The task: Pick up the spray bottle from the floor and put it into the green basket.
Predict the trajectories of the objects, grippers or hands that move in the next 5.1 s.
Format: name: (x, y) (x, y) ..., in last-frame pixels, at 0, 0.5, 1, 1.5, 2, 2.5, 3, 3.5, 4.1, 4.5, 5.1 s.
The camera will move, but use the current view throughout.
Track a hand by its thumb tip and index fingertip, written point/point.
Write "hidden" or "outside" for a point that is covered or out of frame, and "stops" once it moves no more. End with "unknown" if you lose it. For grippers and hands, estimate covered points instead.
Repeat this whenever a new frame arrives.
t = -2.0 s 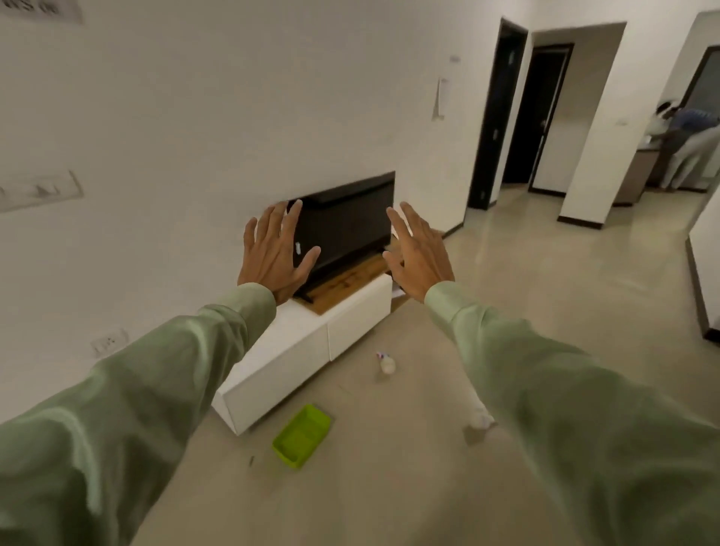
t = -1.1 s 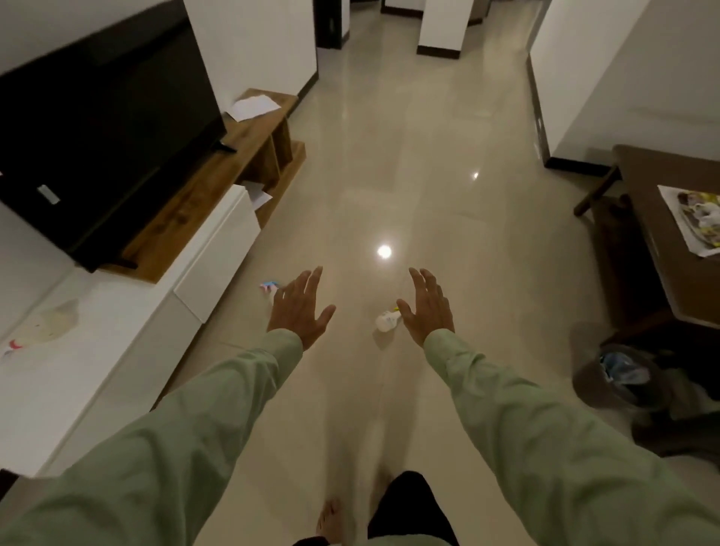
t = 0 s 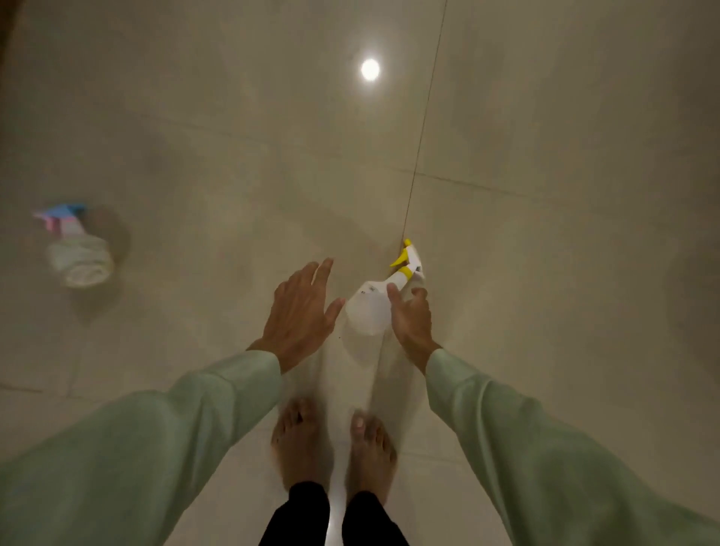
spray bottle with yellow and white trigger: (378, 299) (349, 309) (12, 482) outside outside outside stops
spray bottle with blue and pink trigger: (78, 252) (78, 252) (78, 252) (78, 252) (78, 252) (78, 252) (78, 252) (78, 252) (21, 258) outside outside
left hand: (341, 297)/(326, 258) (282, 312)/(262, 279) outside outside outside outside outside outside outside outside outside
right hand: (390, 284)/(406, 290) (345, 292)/(353, 284) outside outside outside outside outside outside/(31, 200) outside outside outside

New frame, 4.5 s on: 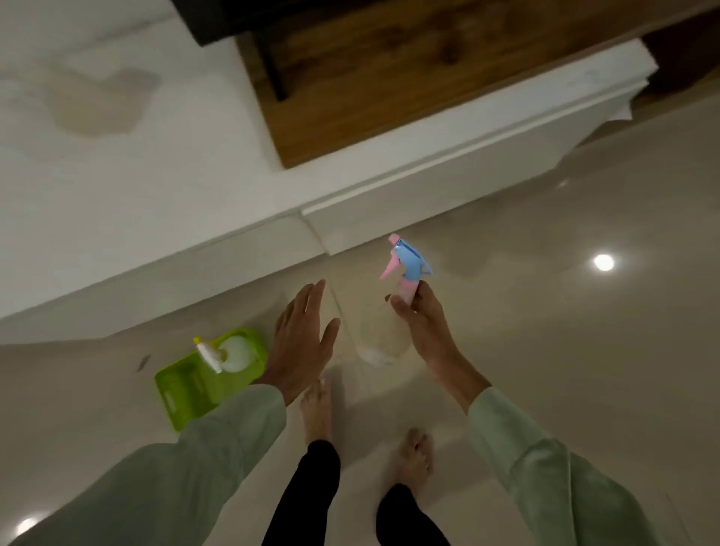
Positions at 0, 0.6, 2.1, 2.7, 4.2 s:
spray bottle with blue and pink trigger: (389, 317) (151, 394) (172, 381) stops
spray bottle with white trigger and red collar: (88, 99) (88, 99) (88, 99) (88, 99) (61, 226)
left hand: (334, 319)/(318, 281) (115, 408)/(98, 375) (62, 407)/(47, 374) outside outside
right hand: (393, 301)/(395, 291) (148, 406)/(151, 391) (116, 392)/(125, 359) outside outside/(27, 180)

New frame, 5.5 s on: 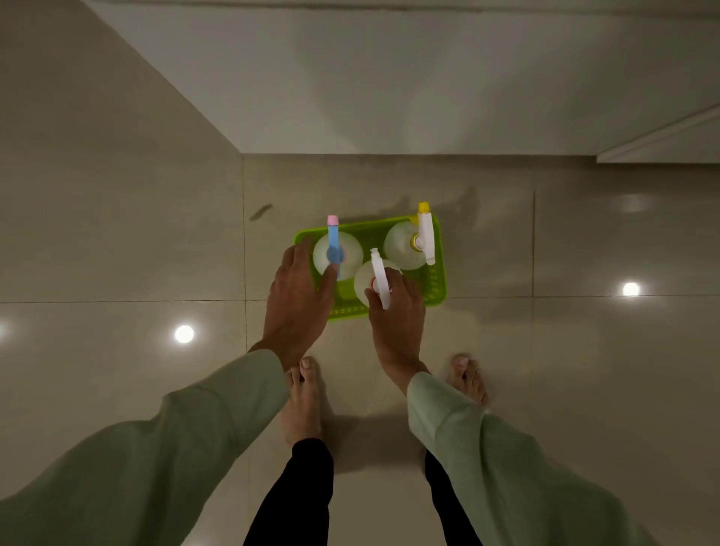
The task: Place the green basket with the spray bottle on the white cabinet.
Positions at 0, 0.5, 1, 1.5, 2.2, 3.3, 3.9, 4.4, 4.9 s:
spray bottle with yellow and white trigger: (411, 243) (411, 243) (411, 243) (411, 243) (406, 244) (409, 244) (409, 243) (438, 231) outside
spray bottle with blue and pink trigger: (336, 254) (336, 252) (334, 256) (331, 255) (338, 255) (333, 257) (330, 257) (330, 242) outside
spray bottle with white trigger and red collar: (377, 283) (373, 282) (374, 284) (378, 284) (378, 284) (378, 284) (376, 285) (391, 283) outside
green plastic basket: (370, 267) (370, 267) (370, 267) (370, 267) (370, 267) (371, 268) (368, 268) (381, 263) (513, 53)
left hand: (335, 262)/(319, 237) (334, 244)/(323, 250) (335, 247)/(323, 252) (334, 247)/(315, 251) (341, 247)/(332, 268) (341, 270)/(306, 247) (316, 284)/(307, 269) (292, 285)/(300, 261) outside
right hand: (367, 293)/(376, 282) (363, 292)/(374, 280) (365, 295)/(379, 277) (418, 300)/(442, 269) (402, 255)/(413, 241) (434, 274)/(445, 241) (436, 273)/(432, 247) (480, 273)/(468, 248) outside

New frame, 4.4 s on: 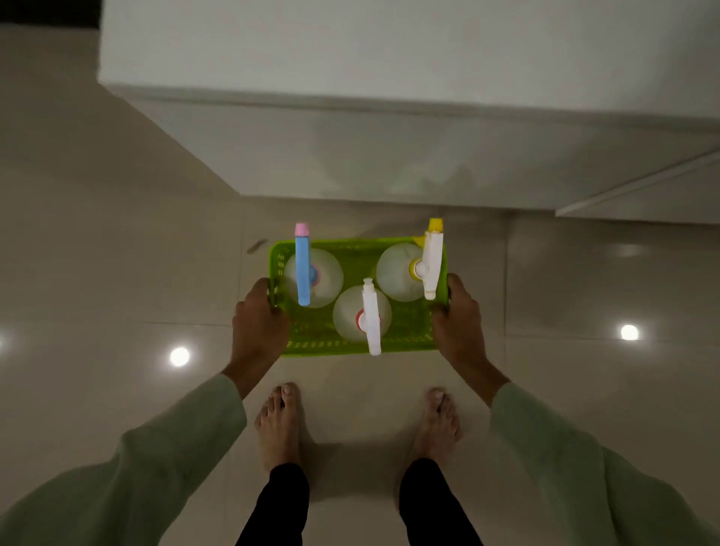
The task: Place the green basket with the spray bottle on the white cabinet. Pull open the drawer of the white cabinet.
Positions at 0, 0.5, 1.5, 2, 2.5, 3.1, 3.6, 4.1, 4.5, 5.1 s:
spray bottle with yellow and white trigger: (409, 270) (564, 58) outside stops
spray bottle with blue and pink trigger: (312, 276) (323, 71) outside stops
spray bottle with white trigger and red collar: (362, 315) (489, 146) outside stops
green plastic basket: (359, 296) (437, 145) outside outside stops
white cabinet drawer: (405, 158) (405, 158) (405, 158) (405, 158) (405, 158) (405, 158) (426, 229) (420, 328) (425, 372) (439, 375)
left hand: (273, 312)/(283, 291) (207, 130)/(246, 81) outside (333, 151)/(322, 138) (311, 194)/(332, 202) (341, 225)/(341, 222) (400, 242)/(385, 204) (369, 346)/(375, 321) (388, 383)/(386, 338) outside
right hand: (444, 309)/(434, 286) (719, 137)/(684, 81) outside (542, 175)/(536, 170) (475, 205)/(436, 209) (450, 236)/(444, 236) (480, 234)/(480, 216) (485, 351)/(472, 326) (463, 397)/(465, 363) outside

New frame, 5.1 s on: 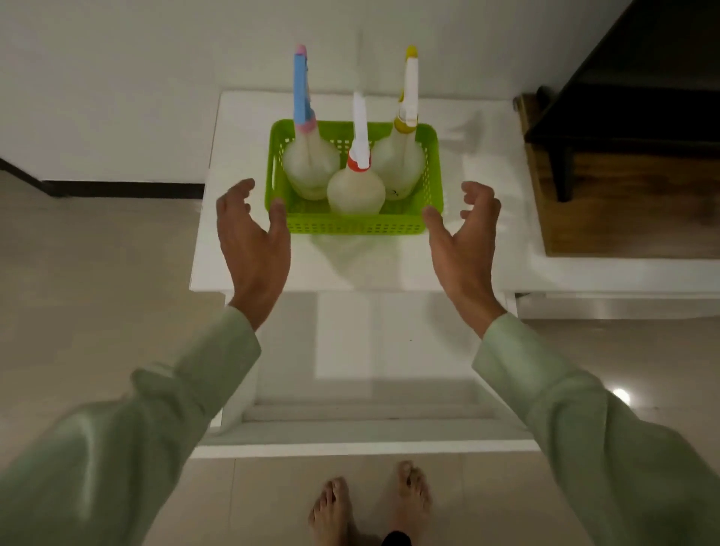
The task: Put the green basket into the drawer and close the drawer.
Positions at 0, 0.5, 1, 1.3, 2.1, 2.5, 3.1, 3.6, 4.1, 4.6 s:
spray bottle with yellow and white trigger: (399, 155) (396, 158) (431, 244) (439, 320) (408, 343) (406, 353) (423, 361) (423, 361) hidden hidden
spray bottle with blue and pink trigger: (309, 155) (305, 160) (319, 247) (335, 327) (342, 347) (345, 353) (369, 363) (369, 363) hidden hidden
spray bottle with white trigger and red collar: (357, 182) (354, 187) (381, 292) (394, 377) (380, 375) (377, 382) (400, 390) (400, 390) (391, 309) hidden
green plastic basket: (354, 178) (351, 182) (373, 271) (386, 350) (375, 363) (374, 369) (398, 377) (398, 377) (411, 310) hidden
white cabinet drawer: (366, 445) (366, 445) (366, 445) (366, 445) (366, 445) (366, 445) (366, 445) (367, 409) (368, 325) (373, 303)
left hand: (276, 200)/(253, 183) (269, 194)/(261, 165) (274, 295)/(269, 258) (296, 380)/(295, 344) (313, 380)/(309, 363) (312, 378)/(308, 366) (355, 434)/(346, 416) (335, 422)/(344, 401) (341, 328)/(350, 281) (326, 296)/(342, 280)
right hand: (428, 210)/(458, 190) (431, 203)/(426, 175) (471, 313)/(458, 266) (477, 387)/(468, 335) (433, 371)/(430, 357) (424, 374)/(427, 370) (403, 442)/(405, 407) (434, 417)/(408, 398) (429, 323)/(411, 274) (435, 295)/(413, 276)

